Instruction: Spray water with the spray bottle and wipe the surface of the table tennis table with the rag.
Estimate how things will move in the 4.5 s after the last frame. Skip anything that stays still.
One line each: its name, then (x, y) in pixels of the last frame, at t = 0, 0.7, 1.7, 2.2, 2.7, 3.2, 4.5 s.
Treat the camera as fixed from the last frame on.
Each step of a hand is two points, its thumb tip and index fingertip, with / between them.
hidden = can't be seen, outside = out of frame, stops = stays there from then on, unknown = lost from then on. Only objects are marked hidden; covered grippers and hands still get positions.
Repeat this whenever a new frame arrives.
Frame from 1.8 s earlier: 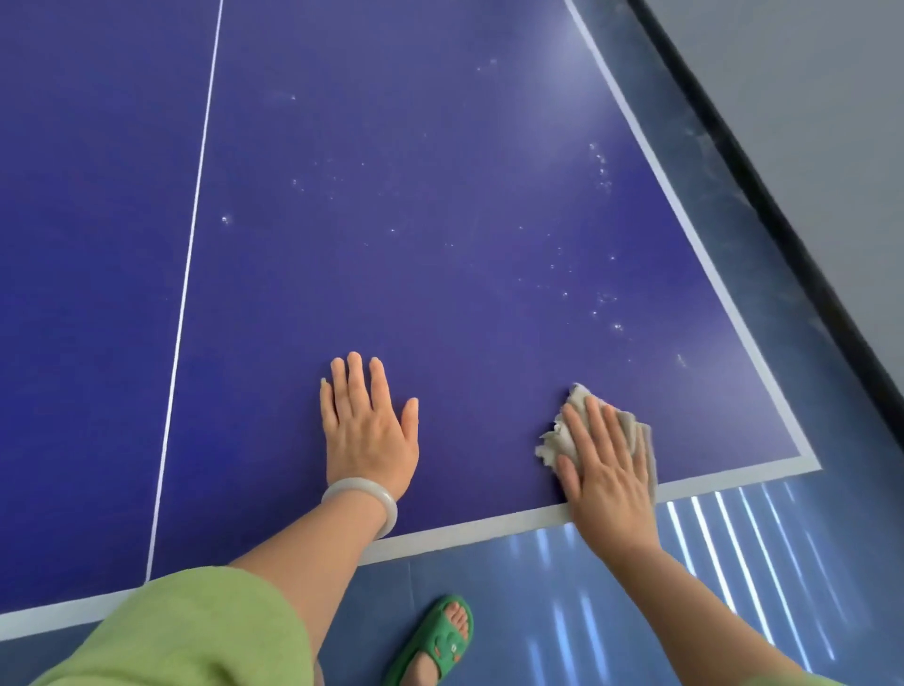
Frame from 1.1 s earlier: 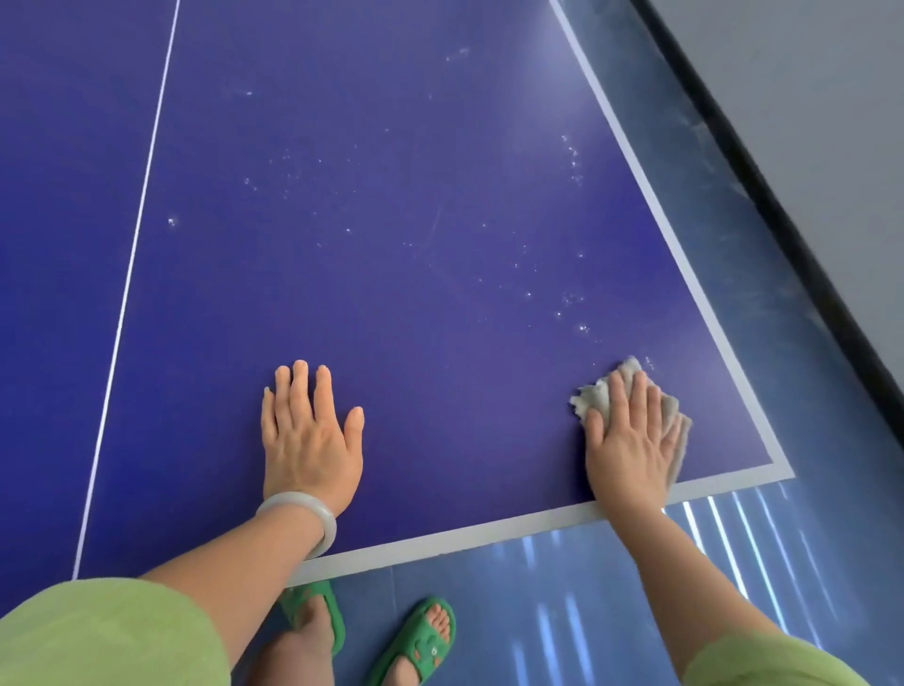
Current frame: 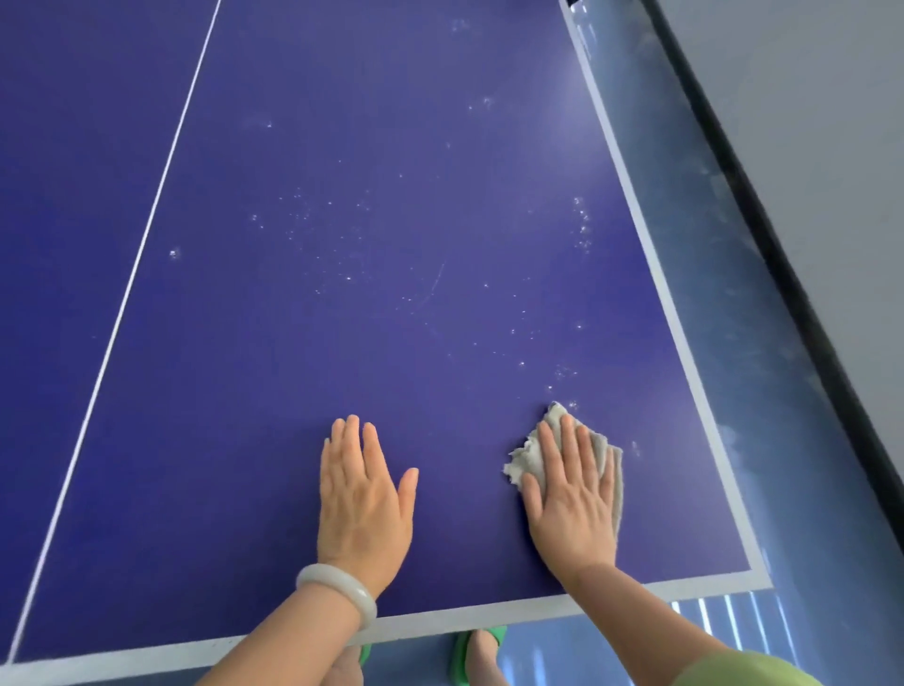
gray cleaning rag: (568, 464) (676, 411) (666, 363) (592, 339) (541, 343) (512, 366) (441, 313)
left hand: (406, 469)/(359, 442) (462, 465)/(389, 447) (463, 460)/(389, 446) (463, 458)/(390, 444) (462, 457)/(390, 443) (462, 463)/(392, 448) (319, 444)/(271, 431)
right hand: (533, 473)/(549, 427) (647, 435)/(634, 391) (643, 368)/(637, 335) (570, 348)/(567, 314) (521, 357)/(511, 320) (489, 381)/(482, 336) (417, 327)/(415, 299)

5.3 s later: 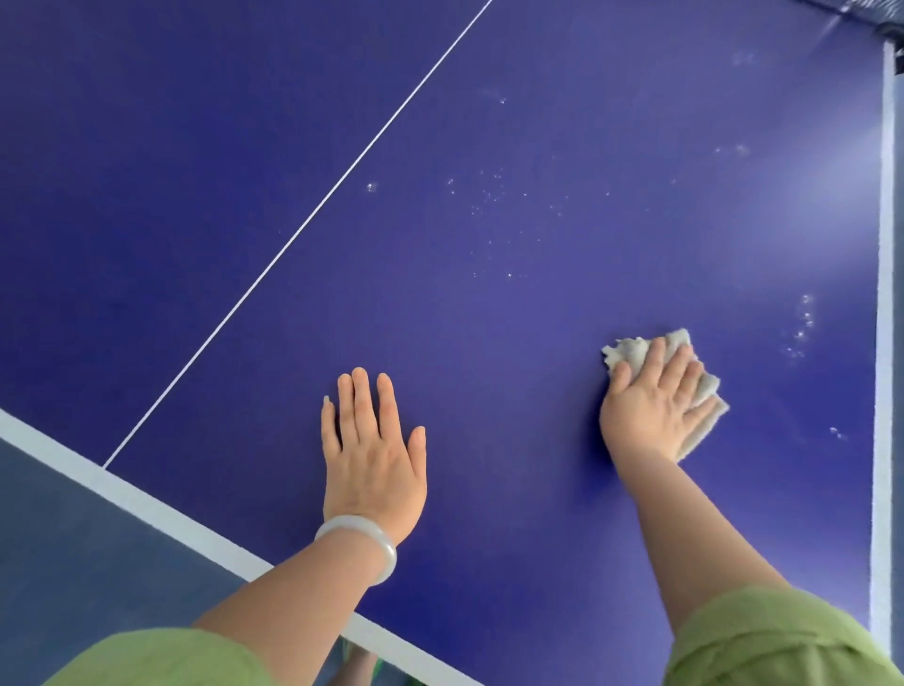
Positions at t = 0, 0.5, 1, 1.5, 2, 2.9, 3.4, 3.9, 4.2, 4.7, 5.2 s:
gray cleaning rag: (667, 389) (739, 551) (705, 595) (756, 645) (855, 590) (792, 558) (855, 416) (865, 360) (803, 440) (822, 361) (835, 265)
left hand: (412, 429)/(375, 385) (412, 433)/(377, 389) (414, 434)/(376, 385) (629, 542)/(592, 480) (640, 548)/(591, 492) (639, 548)/(586, 494) (638, 519)/(586, 493) (687, 491)/(627, 484) (692, 485)/(627, 482) stops
right hand: (630, 368)/(665, 346) (700, 520)/(740, 499) (662, 588)/(682, 536) (705, 650)/(716, 585) (818, 603)/(801, 539) (758, 586)/(729, 529) (834, 423)/(813, 375) (847, 374)/(817, 337) (781, 476)/(756, 420) (798, 371)/(785, 327) (810, 264)/(811, 240)

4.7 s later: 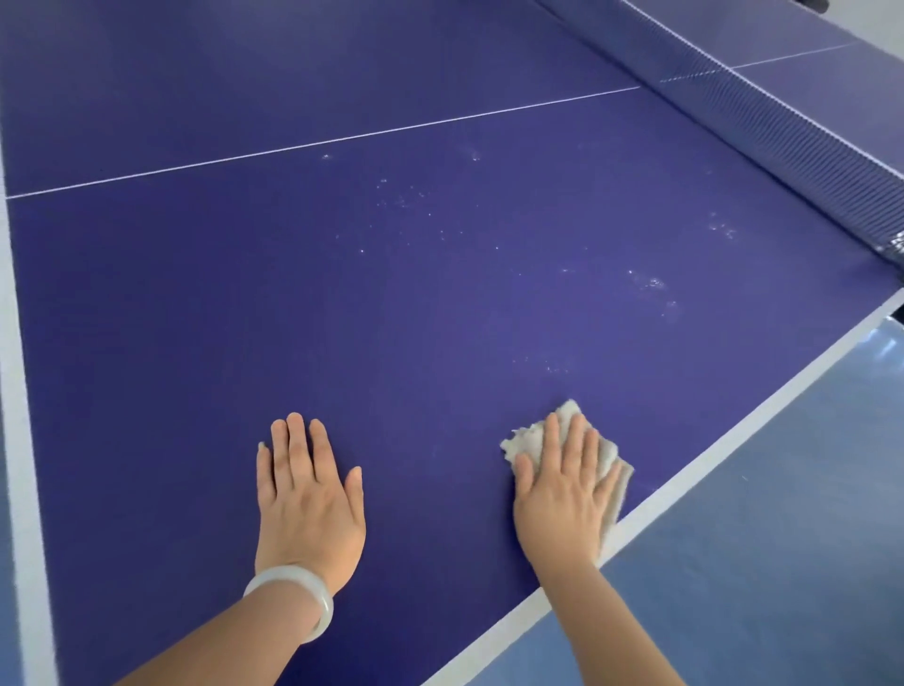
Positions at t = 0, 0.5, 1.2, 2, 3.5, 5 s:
gray cleaning rag: (569, 464) (669, 409) (608, 403) (437, 449) (653, 446) (584, 330)
left hand: (348, 469)/(304, 434) (348, 469)/(307, 434) (348, 469)/(308, 435) (345, 467)/(307, 430) (483, 424)/(436, 389) (484, 418)/(439, 392)
right hand: (534, 454)/(560, 418) (638, 391)/(664, 379) (573, 386)/(605, 370) (399, 455)/(423, 407) (617, 445)/(624, 407) (557, 339)/(548, 305)

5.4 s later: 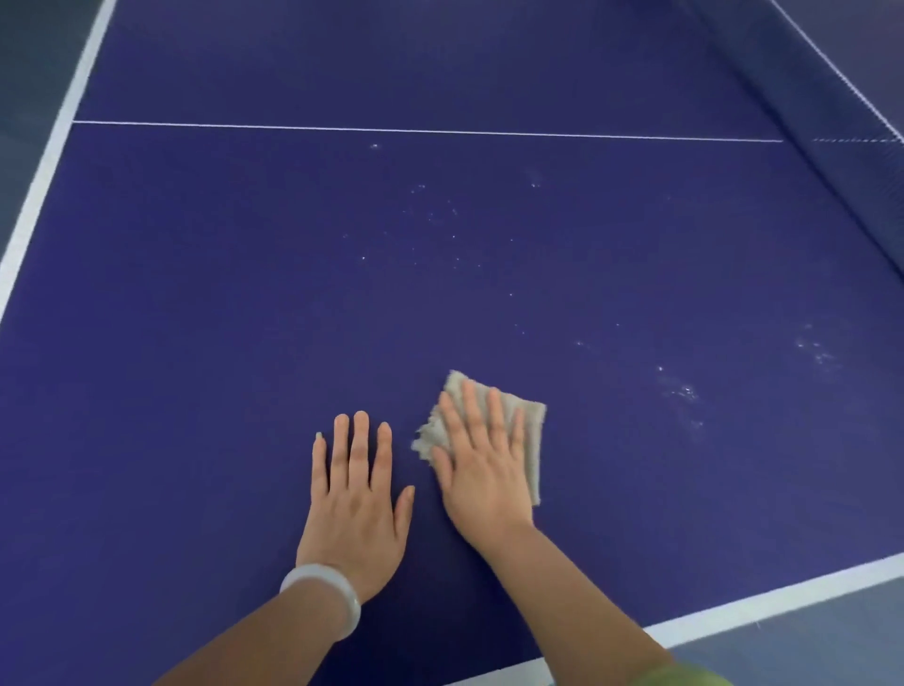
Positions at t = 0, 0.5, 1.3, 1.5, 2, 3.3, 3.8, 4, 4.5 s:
gray cleaning rag: (483, 434) (659, 445) (522, 490) (524, 447) (533, 468) (423, 361) (445, 323) (543, 289) (473, 249)
left hand: (405, 487)/(375, 435) (407, 484)/(376, 434) (406, 485)/(375, 435) (403, 484)/(376, 434) (277, 357)/(243, 321) (273, 361)/(244, 335) (276, 255)/(237, 227) (276, 259)/(241, 234) (276, 263)/(243, 247)
right hand: (443, 443)/(454, 394) (624, 426)/(650, 398) (481, 496)/(498, 444) (490, 467)/(482, 416) (488, 456)/(513, 416) (391, 367)/(400, 335) (412, 336)/(414, 303) (517, 275)/(538, 250) (449, 253)/(449, 228)

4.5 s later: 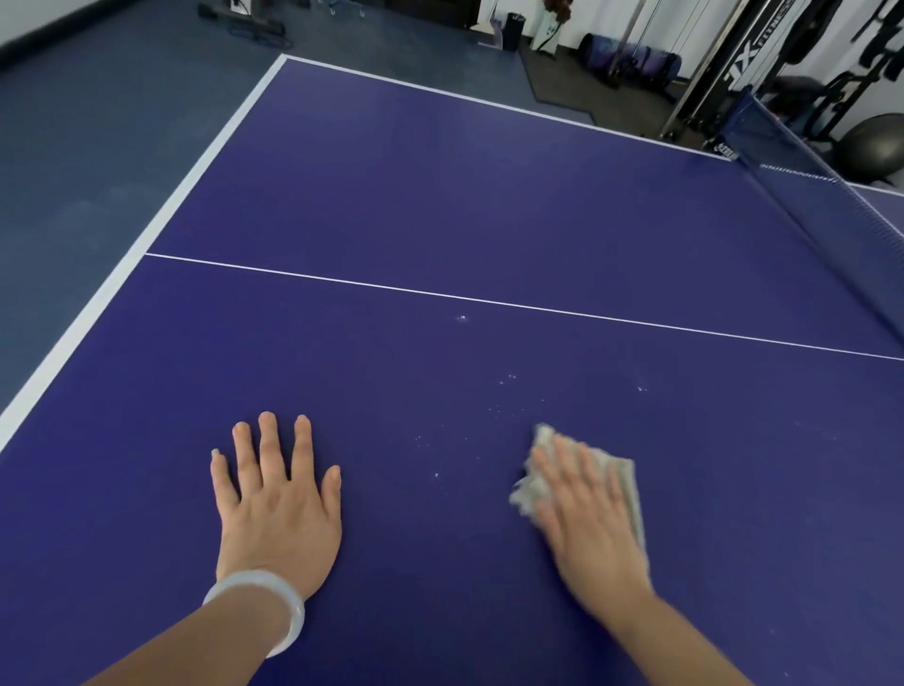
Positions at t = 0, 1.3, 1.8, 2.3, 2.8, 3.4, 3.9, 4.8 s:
gray cleaning rag: (581, 491) (472, 318) (564, 378) (507, 422) (533, 516) (616, 573) outside outside
left hand: (325, 471)/(289, 434) (325, 472)/(293, 438) (326, 472)/(292, 437) (327, 470)/(293, 432) (325, 465)/(294, 419) (328, 467)/(293, 417) (326, 469)/(292, 421) (523, 535)/(480, 474)
right hand: (551, 495)/(546, 445) (449, 299)/(461, 284) (534, 367)/(551, 340) (471, 420)/(482, 379) (490, 516)/(503, 464) (573, 567)/(582, 512) outside/(557, 616) outside

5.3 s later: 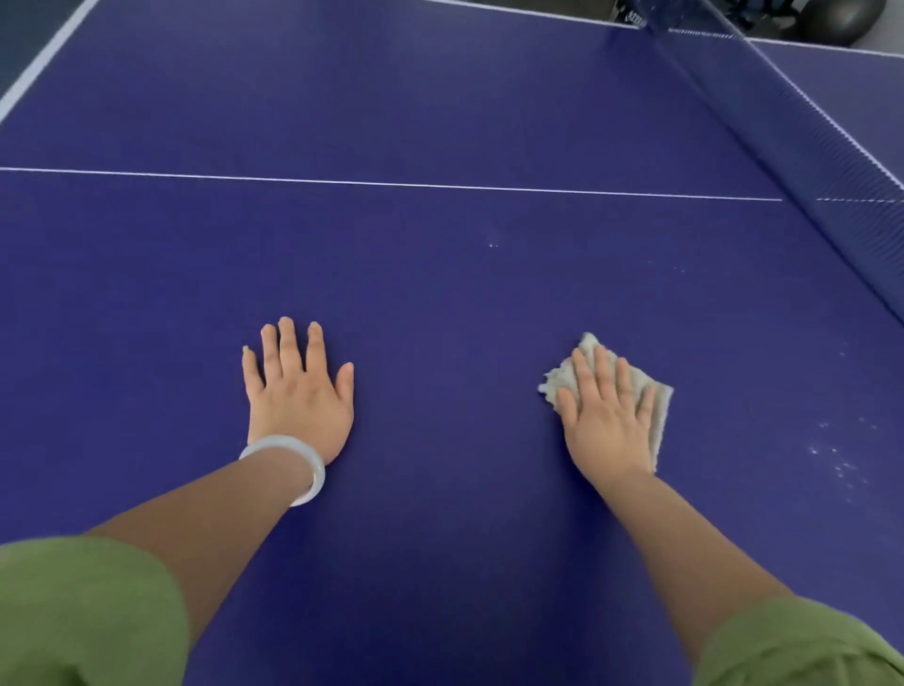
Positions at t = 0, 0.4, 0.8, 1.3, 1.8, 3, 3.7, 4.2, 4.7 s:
gray cleaning rag: (609, 399) (441, 523) (429, 526) (527, 455) (588, 392) (493, 211) (486, 262) (504, 245) (574, 312)
left hand: (341, 366)/(306, 326) (341, 365)/(305, 324) (340, 365)/(305, 325) (340, 366)/(305, 326) (341, 369)/(308, 330) (431, 292)/(390, 261) (432, 295)/(391, 263) (430, 298)/(389, 266) (428, 301)/(387, 269)
right hand: (570, 392)/(584, 355) (396, 558)/(390, 491) (378, 552)/(389, 480) (483, 452)/(496, 403) (546, 385)/(562, 343) (457, 209)/(468, 186) (451, 276)/(449, 239) (470, 241)/(481, 212) (538, 310)/(549, 275)

